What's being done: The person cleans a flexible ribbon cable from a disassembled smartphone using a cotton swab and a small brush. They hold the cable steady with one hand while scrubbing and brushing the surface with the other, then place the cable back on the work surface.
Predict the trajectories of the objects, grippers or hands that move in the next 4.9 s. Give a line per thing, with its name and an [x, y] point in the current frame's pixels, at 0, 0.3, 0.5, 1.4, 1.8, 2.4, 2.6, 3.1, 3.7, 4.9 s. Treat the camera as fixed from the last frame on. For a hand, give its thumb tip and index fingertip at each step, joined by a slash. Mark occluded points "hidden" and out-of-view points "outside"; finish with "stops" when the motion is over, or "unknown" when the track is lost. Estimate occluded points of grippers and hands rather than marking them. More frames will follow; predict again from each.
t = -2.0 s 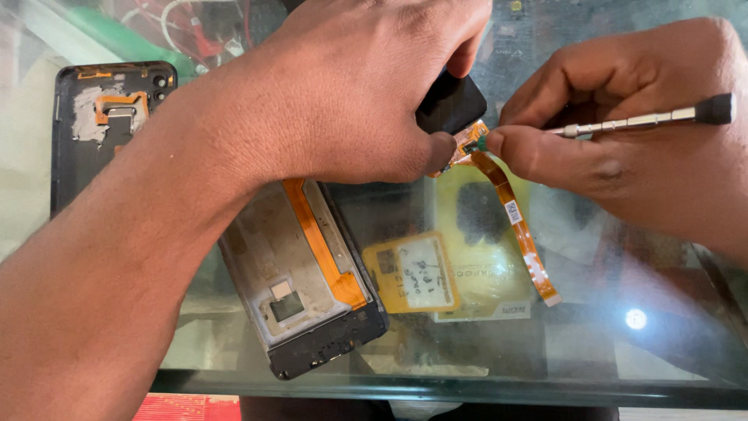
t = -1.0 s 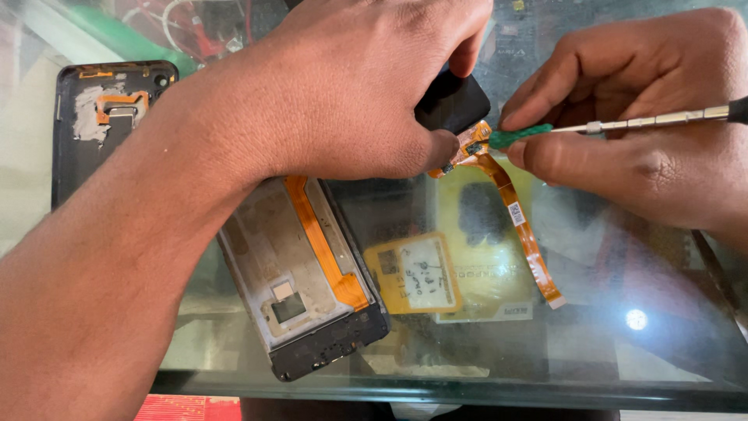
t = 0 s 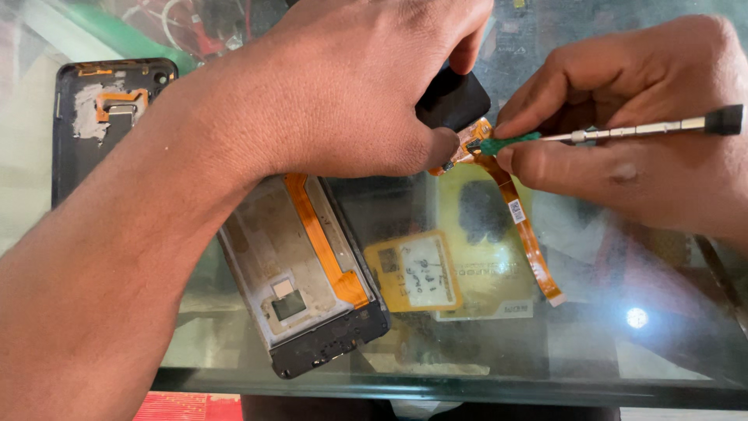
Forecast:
metal screwdriver with green-wrapped tip: [609, 133] [615, 138] [617, 140] [619, 140] [616, 132] [619, 120] [618, 120] [615, 130] [619, 128] [627, 97]
right hand: [520, 153]/[515, 142] [519, 155]/[511, 143] [515, 161]/[509, 150] [517, 160]/[509, 146] [518, 151]/[517, 140] [525, 146]/[523, 132] [523, 148]/[521, 135] [523, 154]/[514, 141] [519, 156]/[513, 145] [536, 114]/[528, 109]

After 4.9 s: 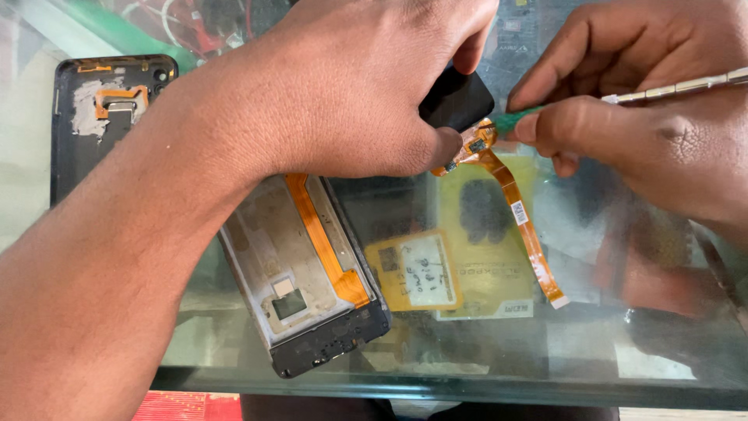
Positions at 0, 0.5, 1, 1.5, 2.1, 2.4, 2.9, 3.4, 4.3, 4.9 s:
metal screwdriver with green-wrapped tip: [629, 97] [630, 111] [604, 144] [608, 140] [621, 136] [635, 99] [623, 118] [628, 117] [621, 112] [622, 107]
left hand: [433, 154]/[436, 69] [436, 139]/[445, 64] [444, 163]/[455, 57] [447, 165]/[458, 56] [445, 166]/[450, 63] [443, 160]/[450, 65] [451, 160]/[447, 66] [449, 159]/[445, 68] [432, 153]/[448, 63] [437, 156]/[449, 67]
right hand: [537, 113]/[529, 109] [535, 134]/[533, 105] [529, 163]/[518, 143] [531, 163]/[521, 149] [534, 159]/[529, 145] [542, 102]/[528, 91] [537, 132]/[529, 122] [543, 133]/[543, 118] [532, 133]/[535, 126] [539, 124]/[538, 120]

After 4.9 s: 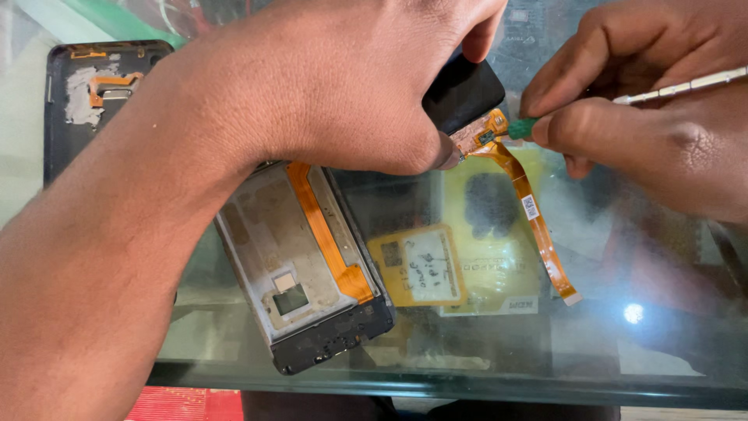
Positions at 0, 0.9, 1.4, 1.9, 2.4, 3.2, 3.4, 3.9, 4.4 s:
metal screwdriver with green-wrapped tip: [633, 99] [634, 99] [636, 98] [635, 106] [634, 100] [633, 105] [634, 105] [636, 102] [634, 116]
right hand: [547, 117]/[545, 113] [548, 115]/[546, 113] [548, 119]/[550, 121] [542, 125]/[546, 120] [538, 119]/[543, 121] [536, 122]/[543, 120] [534, 123]/[542, 122] [540, 123]/[544, 119] [543, 137]/[541, 133]

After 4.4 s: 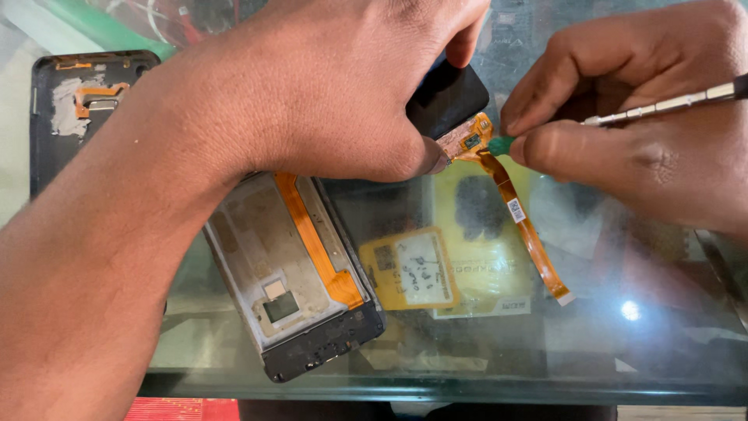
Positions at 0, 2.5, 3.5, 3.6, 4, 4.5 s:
black phone screen with orange ribbon cable: [445, 97] [421, 26] [445, 36] [459, 67] [451, 82] [437, 88]
open phone chassis with circuit board: [282, 250] [282, 250] [282, 250] [282, 250] [319, 244] [333, 285]
left hand: [430, 151]/[447, 49] [149, 202]/[86, 231] [325, 395]/[324, 388] [327, 389]/[313, 380] [332, 336]/[318, 312] [286, 362]/[298, 344]
right hand: [532, 139]/[530, 135] [421, 92]/[508, 63] [469, 54]/[466, 27] [484, 93]/[478, 55] [462, 127]/[464, 77] [486, 122]/[461, 68]

